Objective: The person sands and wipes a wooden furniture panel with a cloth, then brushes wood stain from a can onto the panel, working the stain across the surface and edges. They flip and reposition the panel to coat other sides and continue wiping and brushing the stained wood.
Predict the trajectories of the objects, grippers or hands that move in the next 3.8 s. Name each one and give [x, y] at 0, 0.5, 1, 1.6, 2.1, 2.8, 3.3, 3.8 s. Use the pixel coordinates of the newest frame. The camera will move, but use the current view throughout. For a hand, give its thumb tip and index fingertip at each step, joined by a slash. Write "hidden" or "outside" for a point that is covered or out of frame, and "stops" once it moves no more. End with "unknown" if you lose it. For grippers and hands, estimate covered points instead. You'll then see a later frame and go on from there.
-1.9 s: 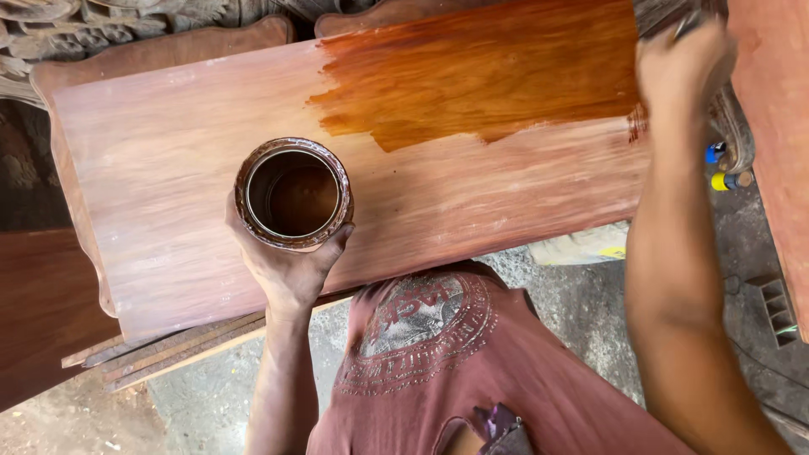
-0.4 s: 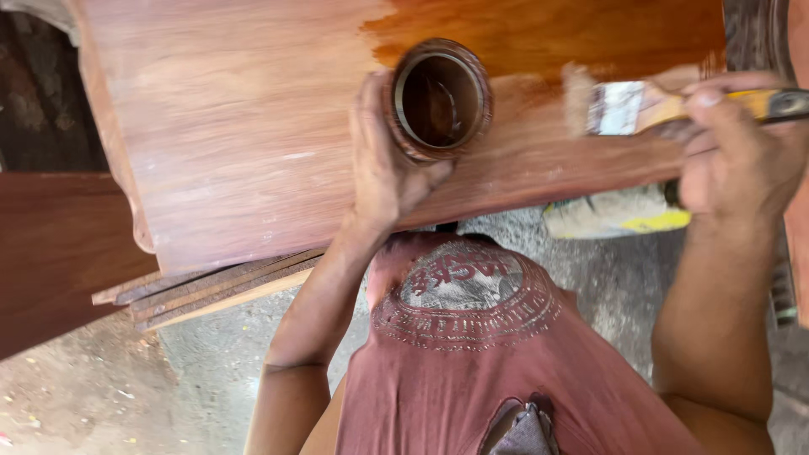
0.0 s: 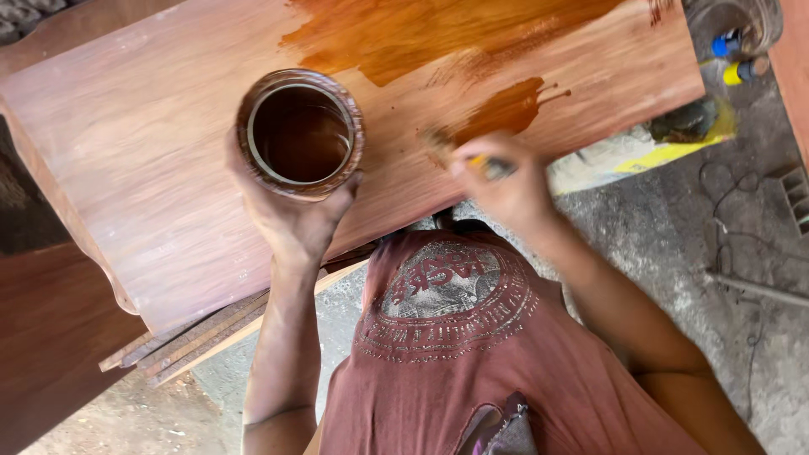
open metal can of wood stain: [300, 135] [263, 175] [272, 176] [315, 160] [313, 151] [295, 156] [344, 195] [406, 233]
paintbrush with yellow and black handle: [468, 158] [431, 121] [418, 66] outside [628, 63] [539, 165] [590, 141] [629, 101]
left hand: [361, 177]/[241, 129] [329, 206]/[205, 175] [336, 209]/[219, 175] [374, 199]/[258, 154] [375, 188]/[262, 143] [358, 197]/[244, 149] [401, 231]/[291, 189] [465, 262]/[361, 233]
right hand: [486, 146]/[491, 142] [448, 117]/[453, 117] [411, 72]/[419, 74] outside [607, 67]/[597, 71] [523, 176]/[526, 171] [572, 147]/[577, 146] [610, 101]/[609, 102]

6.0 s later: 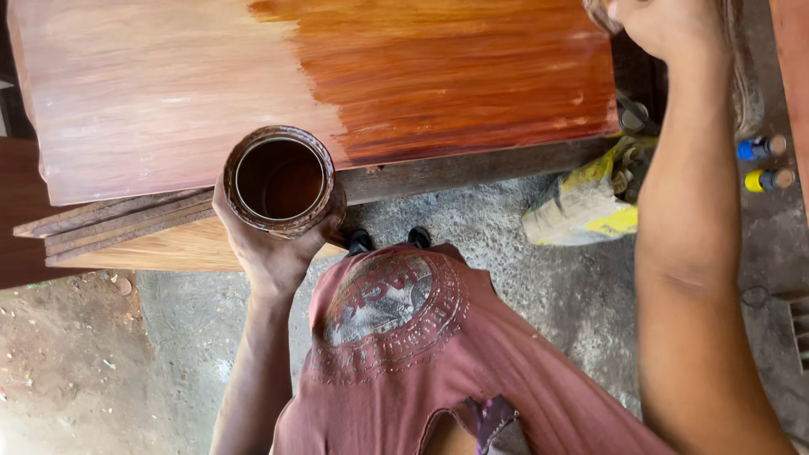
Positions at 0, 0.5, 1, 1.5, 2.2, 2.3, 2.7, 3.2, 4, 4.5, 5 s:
open metal can of wood stain: [281, 181] [235, 174] [214, 179] [217, 183] [192, 151] [181, 150] [90, 198] [49, 215] [58, 188] [53, 192] [179, 141]
paintbrush with yellow and black handle: [607, 13] [658, 108] [379, 152] [177, 193] [326, 100] [380, 96] [288, 162] [378, 145] [312, 120] [465, 110] [644, 114]
left hand: [337, 220]/[237, 171] [294, 215]/[193, 164] [262, 219]/[165, 171] [255, 219]/[140, 174] [244, 189]/[118, 149] [236, 186]/[110, 146] [158, 224]/[40, 198] [113, 250]/outside [126, 227]/[2, 178] [121, 231]/outside [223, 200]/[133, 111]
right hand: [637, 18]/[635, 14] [623, 100]/[621, 98] [362, 155]/[372, 144] [181, 211]/[161, 194] [332, 89]/[336, 84] [388, 83]/[392, 77] [276, 154]/[282, 150] [369, 136]/[361, 144] [298, 113]/[303, 128] [456, 109]/[457, 109] [644, 103]/[647, 111]

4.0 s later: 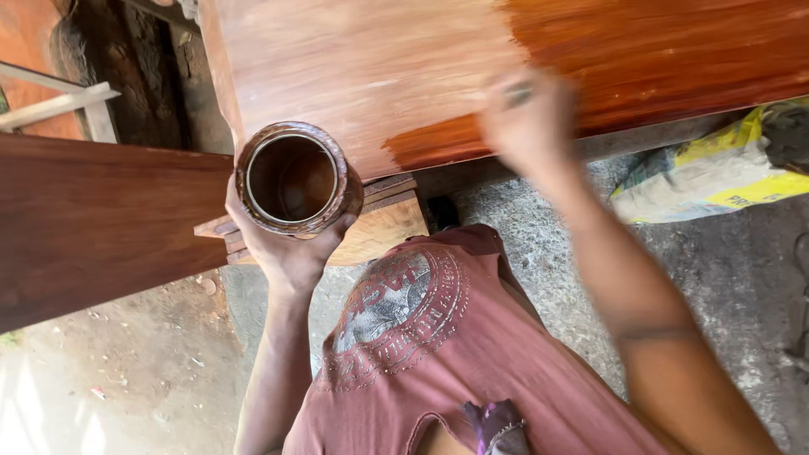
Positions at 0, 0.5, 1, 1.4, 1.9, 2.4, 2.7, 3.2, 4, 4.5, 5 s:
open metal can of wood stain: [293, 179] [289, 185] [421, 121] [300, 159] [225, 211] [419, 106] [461, 85] [430, 85] [336, 161] [431, 111] [491, 70]
paintbrush with yellow and black handle: [512, 94] [673, 70] outside [395, 105] [512, 107] outside outside [791, 16] [453, 51] hidden hidden
left hand: [351, 217]/[245, 173] [345, 221]/[243, 172] [458, 181]/[380, 92] [363, 194]/[256, 151] [291, 237]/[185, 215] [448, 169]/[381, 75] [486, 148]/[429, 49] [466, 144]/[391, 60] [384, 195]/[291, 143] [464, 166]/[388, 79] [516, 133]/[453, 30]
right hand: [496, 87]/[500, 103] [659, 70]/[663, 70] outside [392, 99]/[394, 107] [519, 101]/[520, 98] outside outside [777, 20]/[784, 17] [442, 62]/[447, 46] unknown

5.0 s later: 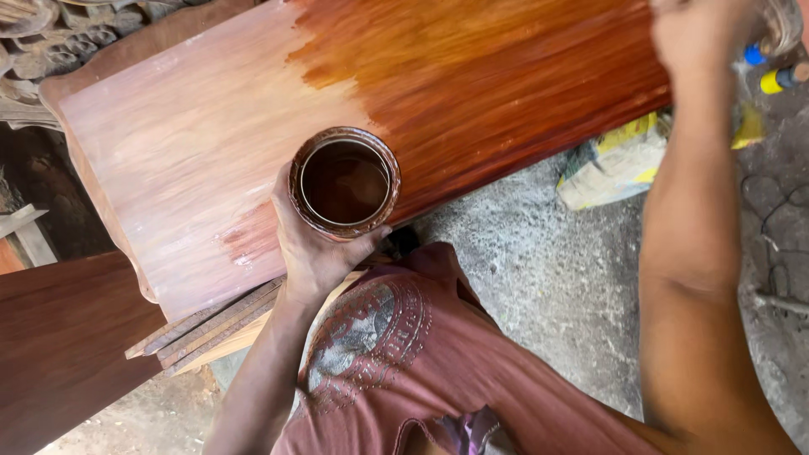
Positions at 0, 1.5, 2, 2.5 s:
open metal can of wood stain: [344, 183] [137, 316] [134, 383] [137, 395]
paintbrush with yellow and black handle: hidden [165, 120] [139, 121] [113, 112]
left hand: [386, 230]/[296, 160] [201, 310]/[85, 336] [198, 359]/[89, 414] [196, 372]/[90, 423]
right hand: outside [156, 135]/[159, 130] [137, 130]/[145, 134] [99, 122]/[89, 120]

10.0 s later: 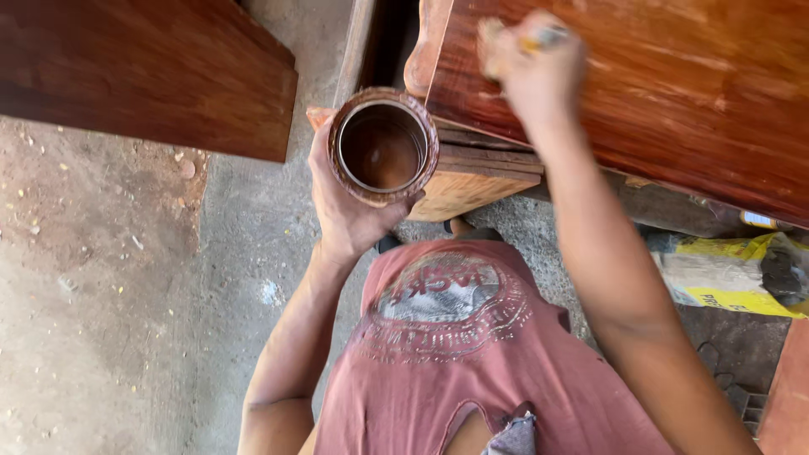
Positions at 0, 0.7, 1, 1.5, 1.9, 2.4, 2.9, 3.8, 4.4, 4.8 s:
open metal can of wood stain: [383, 147] [359, 166] [359, 166] [366, 162] [380, 147] [387, 121] [430, 114] [463, 81] [487, 80] [469, 90]
paintbrush with yellow and black handle: [521, 42] [655, 100] [498, 88] [585, 118] [586, 46] [507, 19] [690, 15] outside outside outside
left hand: [418, 189]/[332, 118] [398, 207]/[313, 140] [397, 207]/[311, 141] [401, 206]/[316, 139] [416, 194]/[335, 118] [429, 172]/[343, 89] [465, 170]/[392, 71] [492, 148]/[421, 44] [515, 147]/[448, 40] [499, 151]/[433, 48]
right hand: [520, 49]/[528, 63] [643, 101]/[641, 113] [496, 77]/[503, 95] [572, 99]/[575, 111] [587, 39]/[585, 48] [512, 37]/[521, 38] [684, 26]/[693, 17] outside unknown

